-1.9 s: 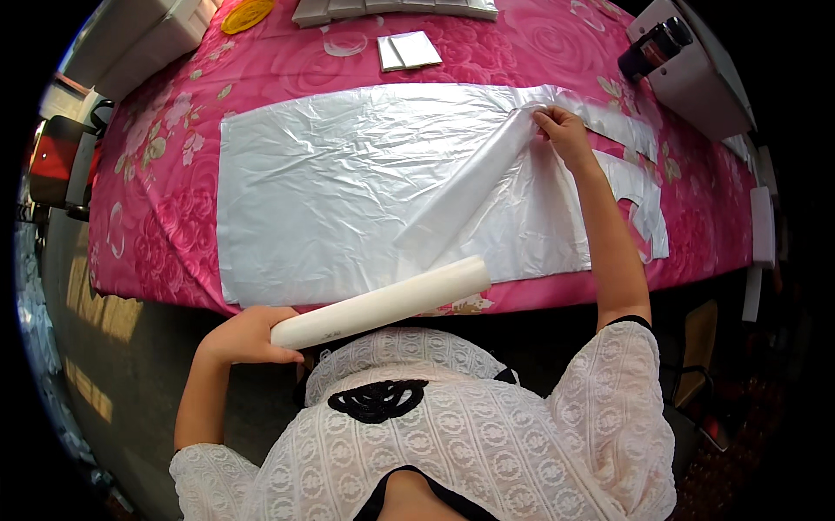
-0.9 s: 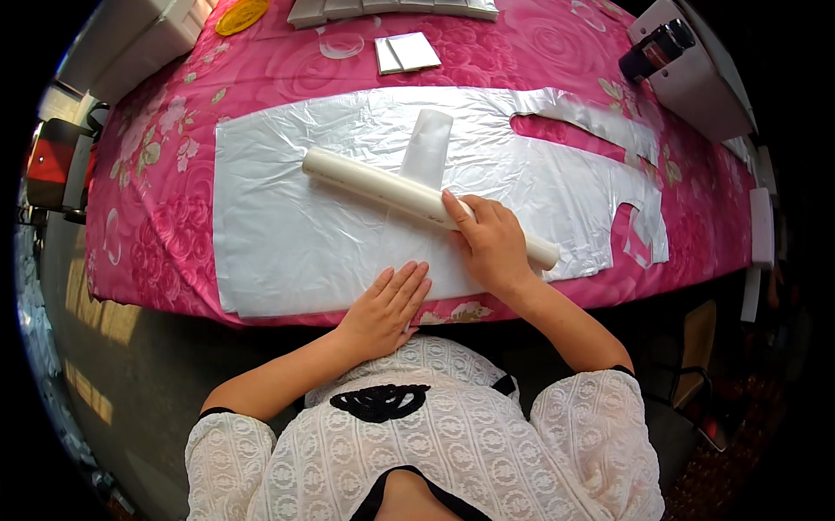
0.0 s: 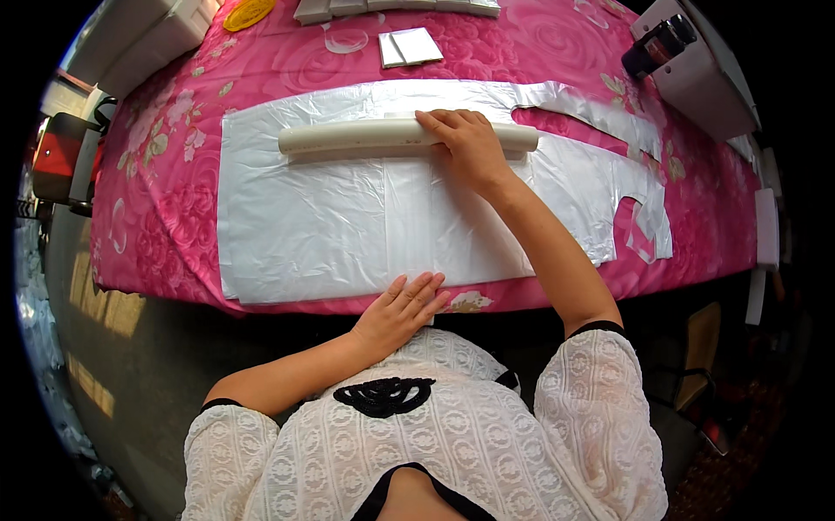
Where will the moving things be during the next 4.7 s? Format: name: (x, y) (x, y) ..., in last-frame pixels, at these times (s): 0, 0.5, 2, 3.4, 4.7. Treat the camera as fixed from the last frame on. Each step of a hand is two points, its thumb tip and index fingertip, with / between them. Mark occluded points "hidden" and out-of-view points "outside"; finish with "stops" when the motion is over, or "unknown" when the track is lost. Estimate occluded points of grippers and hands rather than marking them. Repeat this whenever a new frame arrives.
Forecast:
white plastic pipe: (408, 133) (408, 108) stops
thin white plastic apron: (408, 212) (409, 218) (417, 203) (410, 229) (415, 214)
left hand: (420, 316)/(444, 291) (391, 313)/(411, 296) (431, 275)/(414, 205) (394, 276)/(404, 241) (444, 243)/(401, 171)
right hand: (441, 143)/(419, 115) (434, 256)/(397, 232) (431, 215)/(442, 205) (441, 243)/(425, 234) (417, 204)/(433, 215)

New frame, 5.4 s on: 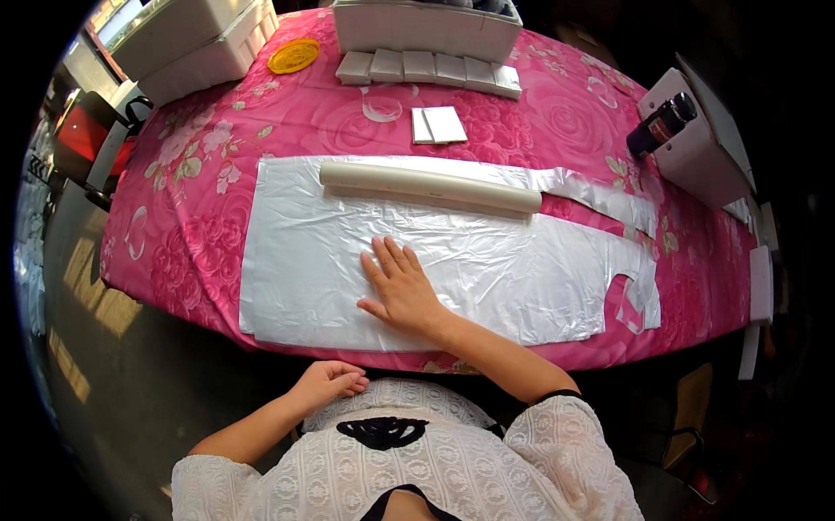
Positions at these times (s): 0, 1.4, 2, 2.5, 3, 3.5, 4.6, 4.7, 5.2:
white plastic pipe: (432, 185) (428, 193) (467, 264) (484, 273) (490, 282) (482, 287) (496, 286) stops
thin white plastic apron: (398, 280) (451, 122) stops
thin white plastic apron: (424, 247) (424, 247) (424, 247) (507, 262) (518, 281) (409, 267) (428, 261) (429, 259) (452, 255)
left hand: (357, 375)/(364, 373) (350, 351)/(354, 332) (473, 317)/(482, 274) (492, 333)/(497, 300) (477, 296)/(472, 284) (303, 252)/(308, 243) (476, 307)/(483, 259) stops
right hand: (358, 303)/(367, 253) (494, 220)/(494, 188) (529, 292)/(534, 263) (642, 266)/(643, 270) (452, 346)/(449, 318) (473, 387)/(498, 379) (505, 331)/(515, 338) (501, 276)/(511, 288) (596, 164)/(585, 151)

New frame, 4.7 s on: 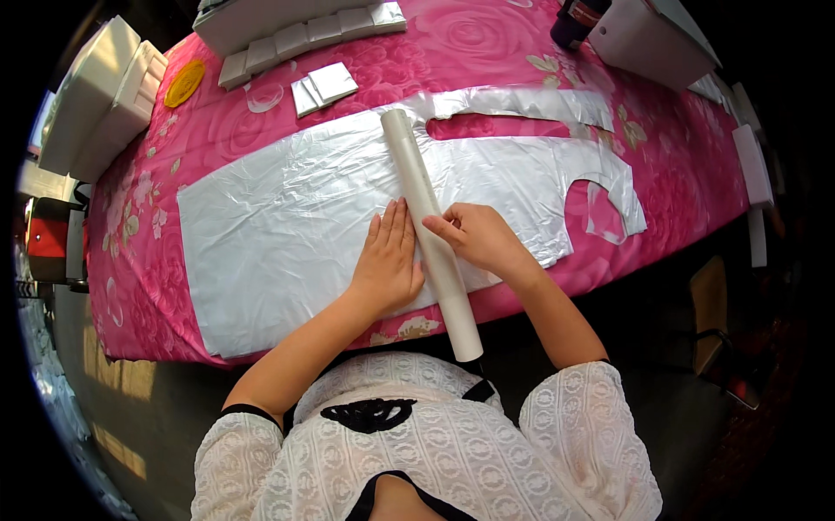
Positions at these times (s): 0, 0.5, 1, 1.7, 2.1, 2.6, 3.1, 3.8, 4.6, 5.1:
white plastic pipe: (433, 232) (429, 231) (429, 231) (438, 230) (355, 251) (259, 282) (234, 298) (282, 223) (305, 226) (327, 307)
thin white plastic apron: (333, 231) (340, 227) (314, 237) (323, 233) (307, 238) (255, 252) (231, 263) (287, 180) (314, 185) (341, 272)
left hand: (416, 262)/(406, 210) (417, 266)/(405, 211) (427, 268)/(408, 210) (434, 270)/(412, 207) (279, 308)/(258, 251) (266, 377)/(256, 348) (283, 383)/(275, 366) (317, 352)/(329, 328) (322, 316)/(323, 302) (315, 393)/(323, 375)
right hand: (425, 222)/(449, 231) (509, 67)/(494, 58) (218, 128)/(234, 83) (442, 253)/(420, 214) (319, 357)/(302, 332) (267, 307)/(242, 271) (208, 303)/(198, 257) (236, 225)/(250, 199) (265, 252)/(281, 225) (369, 144)/(371, 146)

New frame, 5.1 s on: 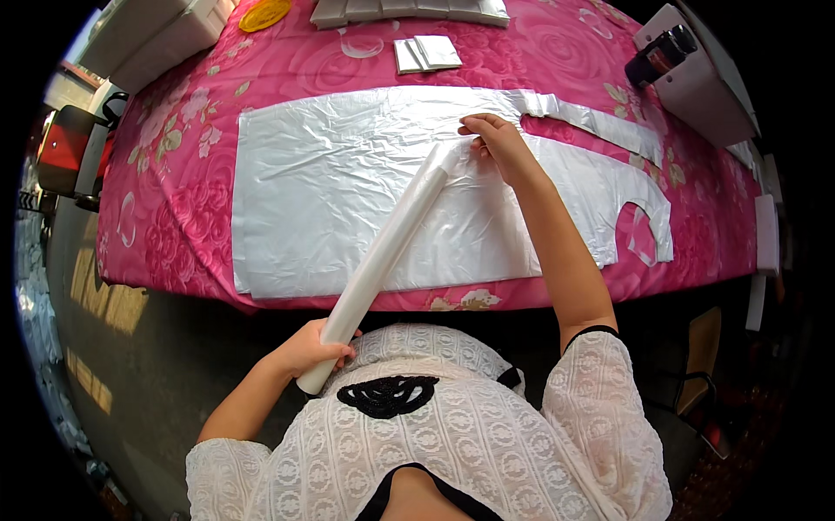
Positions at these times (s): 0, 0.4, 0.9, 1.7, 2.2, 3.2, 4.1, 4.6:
white plastic pipe: (378, 266) (379, 264) (403, 295) (435, 221) (474, 208) (425, 112) stops
thin white plastic apron: (398, 234) (398, 234) (459, 185) (421, 195) (419, 210) (416, 218) (414, 183) (417, 184)
left hand: (351, 352)/(358, 336) (351, 354)/(351, 334) (316, 351)/(322, 322) (425, 327)/(431, 269) (412, 308)/(433, 267) (401, 290)/(421, 258) (415, 255)/(411, 203) (406, 238)/(407, 225)
right hand: (464, 118)/(461, 121) (447, 145)/(448, 150) (523, 105)/(521, 107) (431, 237)/(426, 202) (487, 228)/(477, 191) (446, 266)/(426, 240) (431, 205)/(441, 170) (443, 211)/(426, 196)

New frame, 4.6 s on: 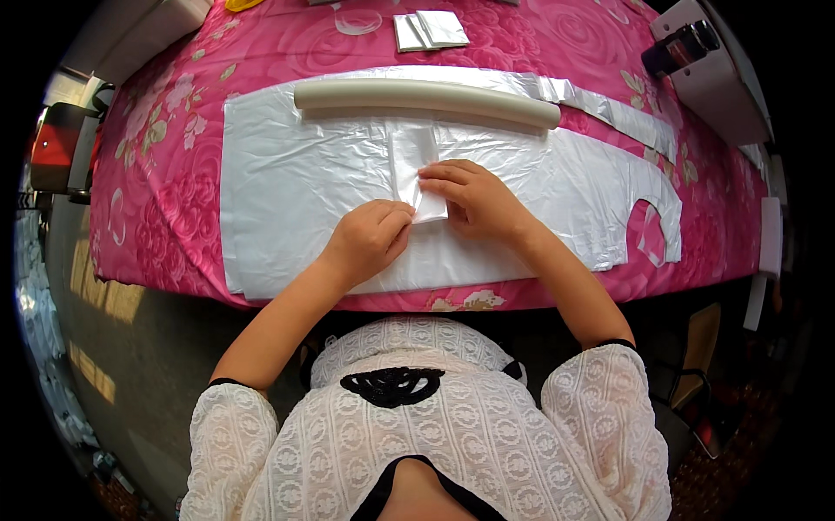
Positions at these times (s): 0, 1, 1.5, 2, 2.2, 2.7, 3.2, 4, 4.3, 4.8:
white plastic pipe: (428, 95) (428, 95) (428, 95) (428, 95) (428, 95) (428, 95) (400, 95) (427, 102) (430, 103) (434, 104)
thin white plastic apron: (417, 176) (422, 193) (429, 200) (351, 267) (326, 302) (449, 26) (460, 24) stops
left hand: (406, 233)/(407, 219) (424, 227)/(414, 170) (442, 234)/(408, 160) (341, 320)/(353, 320) (336, 326)/(336, 317) (331, 295)/(332, 275) (275, 291)/(268, 269) (141, 273)/(153, 277) (146, 275)/(157, 278) (140, 280)/(147, 277)
right hand: (446, 203)/(427, 188) (429, 191)/(442, 209) (456, 213)/(467, 197) (317, 293)/(313, 237) (324, 323)/(309, 302) (457, 25)/(460, 27) (486, 108)/(482, 79) (527, 141)/(522, 106) unknown

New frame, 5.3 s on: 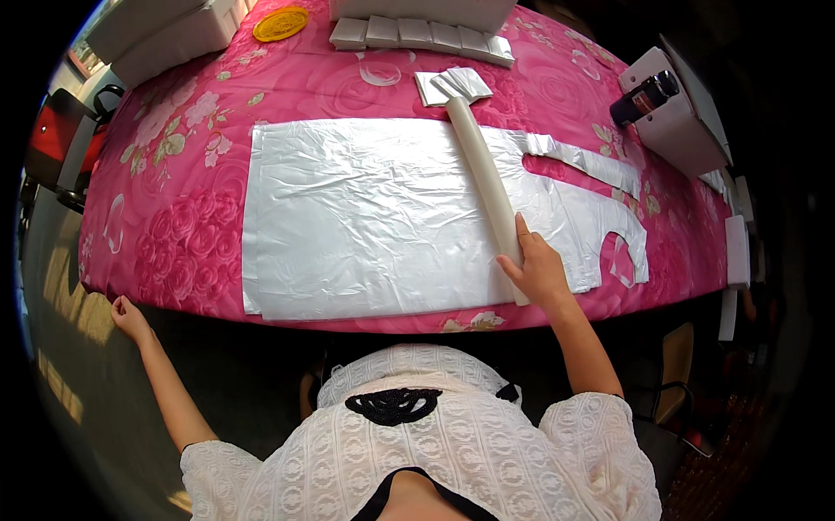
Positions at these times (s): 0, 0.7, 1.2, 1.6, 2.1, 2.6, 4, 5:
white plastic pipe: (492, 195) (477, 232) (483, 234) (494, 237) (497, 244) (498, 242) (511, 242) (496, 246)
thin white plastic apron: (441, 221) (441, 221) (441, 221) (441, 221) (502, 229) (503, 229) (500, 237) (379, 227)
left hand: (120, 295)/(120, 296) (476, 275)/(479, 223) (486, 273)/(495, 227) (498, 292)/(507, 242) (507, 297)/(513, 258) (507, 294)/(510, 257) (516, 262)/(513, 262) (307, 206)/(312, 179)
right hand: (502, 260)/(522, 215) (499, 258)/(506, 226) (621, 234)/(635, 232) (582, 219)/(588, 202) (629, 239)/(629, 233) (627, 234)/(628, 232) (495, 317)/(501, 295) (502, 338)/(508, 333)

